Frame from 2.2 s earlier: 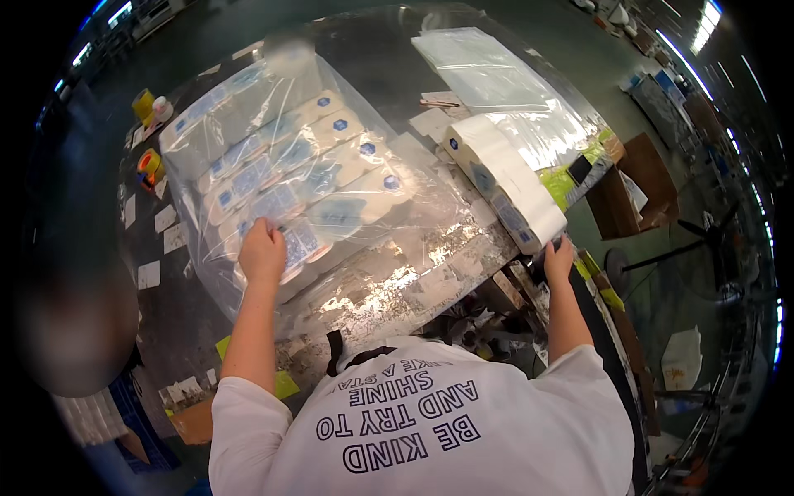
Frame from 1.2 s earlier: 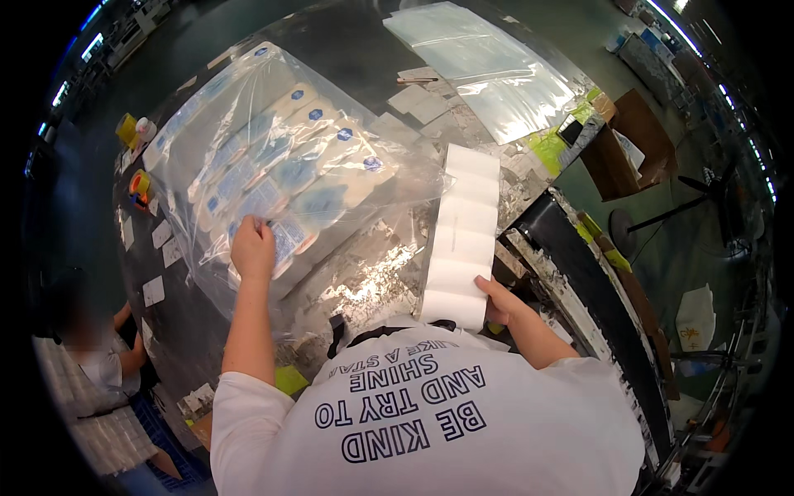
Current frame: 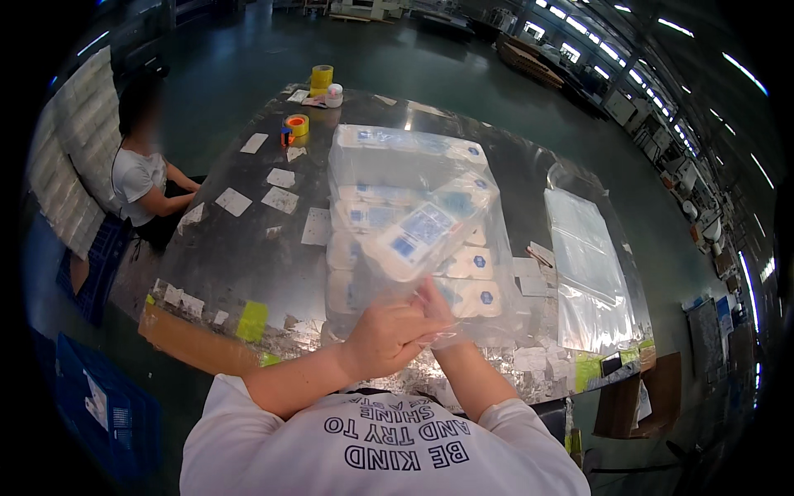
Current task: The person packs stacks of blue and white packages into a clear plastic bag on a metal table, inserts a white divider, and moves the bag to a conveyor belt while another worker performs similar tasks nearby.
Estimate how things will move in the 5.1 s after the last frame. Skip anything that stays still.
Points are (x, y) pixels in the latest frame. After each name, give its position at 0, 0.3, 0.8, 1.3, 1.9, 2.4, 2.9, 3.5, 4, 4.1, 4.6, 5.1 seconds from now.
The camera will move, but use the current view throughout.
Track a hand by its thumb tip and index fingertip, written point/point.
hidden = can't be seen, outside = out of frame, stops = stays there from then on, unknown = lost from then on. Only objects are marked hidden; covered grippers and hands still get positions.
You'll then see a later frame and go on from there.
blue and white tissue roll pack: (428, 229) (416, 193) (412, 166) (433, 168) stops
left hand: (430, 335)/(451, 321) (418, 366)/(438, 354) (396, 345)/(405, 339) (408, 300)/(413, 297) (387, 257)/(383, 256) stops
right hand: (421, 280)/(401, 275) (391, 244)/(386, 242) (444, 234)/(464, 214) (480, 382)/(500, 366) (468, 376)/(480, 365) stops

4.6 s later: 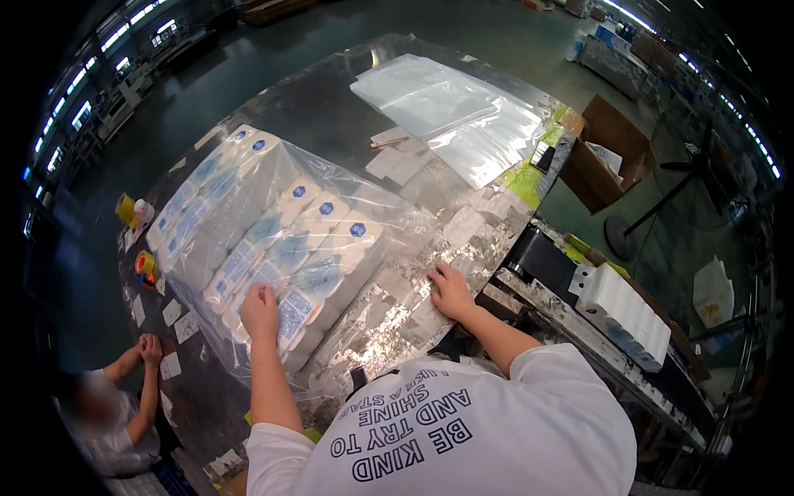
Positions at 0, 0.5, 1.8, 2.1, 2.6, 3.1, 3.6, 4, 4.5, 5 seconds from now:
blue and white tissue roll pack: (623, 316) (585, 277) (447, 247) (448, 268) (436, 268) (438, 269) (437, 269) (438, 277) (429, 264) (435, 215)
left hand: (267, 289)/(266, 288) (263, 288)/(263, 290) (264, 285)/(264, 286) (267, 289)/(261, 283) (382, 341)/(379, 332) (402, 342)/(405, 340) (402, 337)/(404, 348) (404, 348)/(405, 356) (428, 361)/(414, 365) (388, 354)/(391, 341)
right hand: (437, 290)/(434, 273) (615, 266)/(626, 258) (461, 284)/(467, 278) (467, 307)/(455, 306) (461, 302)/(450, 305) (451, 350)/(445, 349) (446, 340)/(443, 347) (468, 336)/(461, 339) (463, 274)/(435, 278) (465, 282)/(440, 253)

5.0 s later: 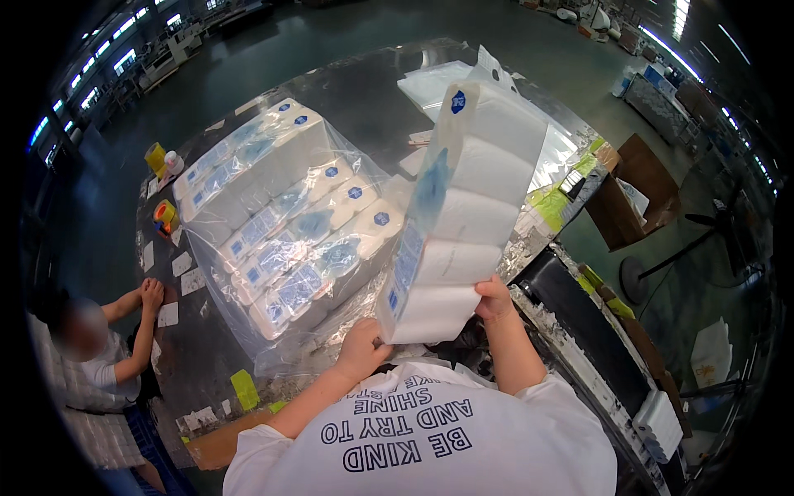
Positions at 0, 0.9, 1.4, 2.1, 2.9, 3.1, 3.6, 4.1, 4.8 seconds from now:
blue and white tissue roll pack: (462, 217) (495, 230) (382, 273) (271, 184) (264, 175) stops
blue and white tissue roll pack: (658, 425) (658, 425) (658, 425) (658, 425) (488, 215) (476, 225) (465, 269) (467, 294) (447, 269)
left hand: (388, 343)/(393, 331) (309, 303)/(307, 290) (244, 292)/(251, 274) (340, 314)/(339, 288) (320, 287)/(324, 283) (317, 281)/(321, 279) stops
right hand: (477, 288)/(458, 255) (474, 317)/(437, 283) (371, 268)/(354, 271) (272, 236)/(268, 230) (540, 235)/(557, 224) (502, 257)/(507, 254) (477, 304)/(480, 297) (477, 328)/(478, 312) (498, 254)/(469, 249)

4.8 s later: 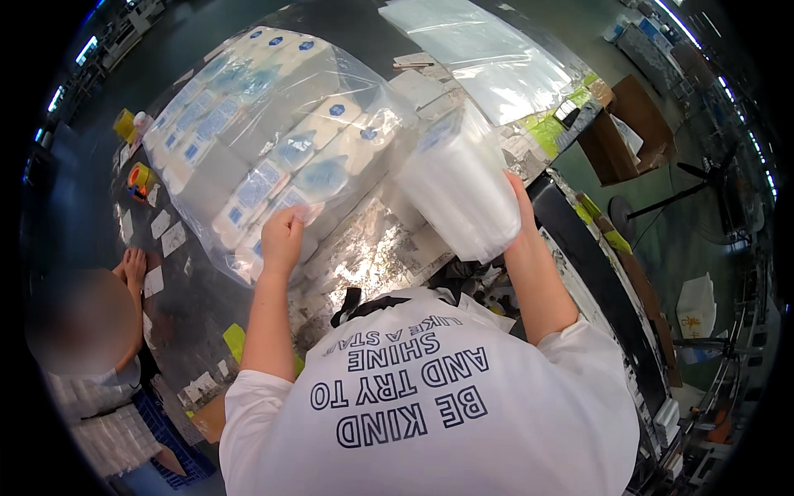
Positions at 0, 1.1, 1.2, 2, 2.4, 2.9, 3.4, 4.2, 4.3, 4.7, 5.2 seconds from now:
clear plastic bag of tissue packs: (270, 155) (226, 163) (230, 157) (274, 135) (270, 144) (268, 147) (276, 146) (269, 144) stops
blue and white tissue roll pack: (459, 180) (284, 164) (245, 156) (261, 128) stops
blue and white tissue roll pack: (667, 419) (667, 419) (667, 419) (667, 419) (667, 419) (667, 419) (556, 205) (470, 222) (460, 223) (432, 247) (412, 257)
left hand: (301, 213)/(303, 210) (306, 235)/(304, 202) (315, 246)/(315, 217) (291, 222)/(293, 217) (272, 210)/(273, 205) (268, 208)/(268, 204) (269, 209)/(270, 206) (264, 210)/(264, 205) (264, 210)/(264, 206) (269, 210)/(269, 205) (272, 209)/(272, 204)
right hand: (502, 173)/(470, 168) (334, 229)/(325, 229) (320, 249)/(313, 236) (456, 139)/(475, 112) (411, 235)/(406, 215) (406, 149)/(406, 126) (582, 190)/(592, 187) (478, 206)/(498, 189) (496, 198)/(515, 193) (486, 249)/(493, 251) (474, 259)/(449, 234)

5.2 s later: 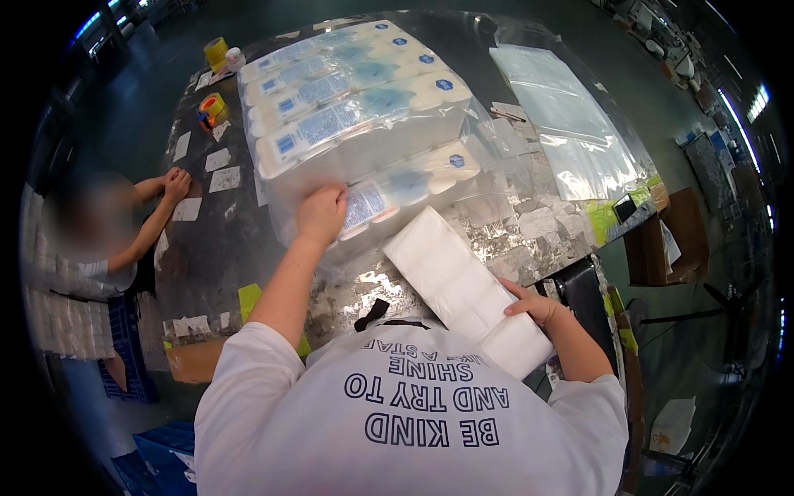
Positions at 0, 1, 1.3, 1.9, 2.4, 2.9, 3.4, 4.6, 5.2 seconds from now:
clear plastic bag of tissue packs: (362, 134) (278, 158) (222, 186) (334, 132) (300, 185) (211, 248) (131, 231) (115, 251) (115, 251)
blue and white tissue roll pack: (329, 66) (329, 66) (329, 66) (329, 66) (311, 84) (231, 161) (194, 112) hidden hidden
blue and white tissue roll pack: (342, 88) (342, 88) (342, 88) (342, 88) (318, 110) (243, 197) (177, 145) hidden hidden
blue and white tissue roll pack: (362, 120) (362, 120) (362, 120) (362, 120) (334, 146) (268, 242) (166, 182) hidden hidden
blue and white tissue roll pack: (466, 291) (470, 231) (367, 162) (389, 158) (352, 198) (302, 305) (154, 223) hidden hidden
empty clear plastic bag: hidden hidden hidden hidden hidden hidden hidden (577, 126) (560, 100)
left hand: (342, 195)/(343, 191) (348, 225)/(351, 217) (354, 256)/(359, 245) (300, 273)/(296, 264) (272, 302)/(285, 310) (261, 381)/(255, 372) (203, 283)/(201, 284) (412, 286)/(412, 281) (402, 283)/(401, 280)
right hand: (508, 312)/(491, 282) (494, 245)/(456, 237) (374, 227)/(372, 227) (532, 175)/(550, 164) (461, 217)/(463, 215) (414, 288)/(417, 294) (231, 278)/(231, 278) (563, 189)/(571, 182) (619, 100)/(614, 105)

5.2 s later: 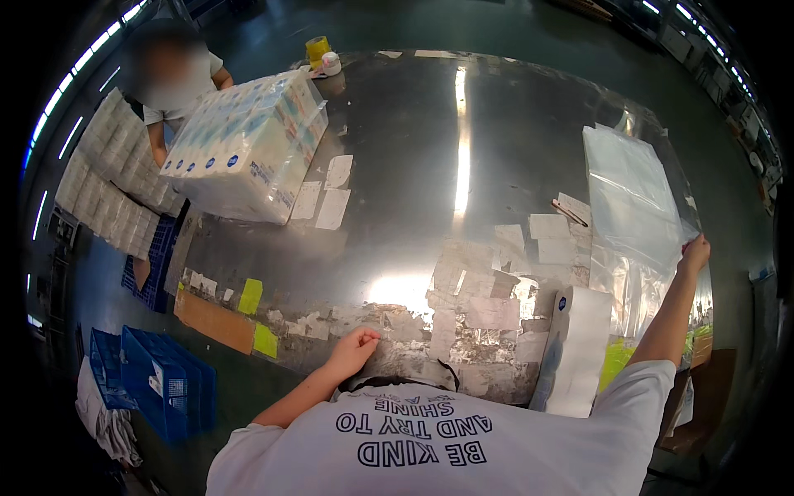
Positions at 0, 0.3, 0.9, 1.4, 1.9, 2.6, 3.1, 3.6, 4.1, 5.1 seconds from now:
blue and white tissue roll pack: (573, 351) (573, 351) (573, 351) (573, 351) (573, 351) (573, 351) (573, 351) (573, 351) (562, 338) (497, 383)
empty clear plastic bag: (635, 211) (595, 203) (331, 254) (315, 259) (339, 259) (341, 258) (241, 208) (365, 234) (378, 243) (371, 241)
left hand: (375, 343)/(377, 339) (389, 318)/(390, 306) (299, 301)/(312, 277) (272, 326)/(277, 302) (278, 322)/(280, 294) (247, 263)/(244, 257) (114, 175)/(105, 159) (269, 281)/(275, 270) (330, 320)/(348, 309) (351, 263)/(360, 261)
right hand: (698, 231)/(691, 235) (632, 112)/(623, 128) (254, 336)/(251, 313) (369, 290)/(373, 260) (383, 305)/(388, 300) (431, 306)/(451, 287) (654, 227)/(685, 183) (491, 316)/(499, 294) (566, 369)/(577, 371) (513, 421)/(503, 398)

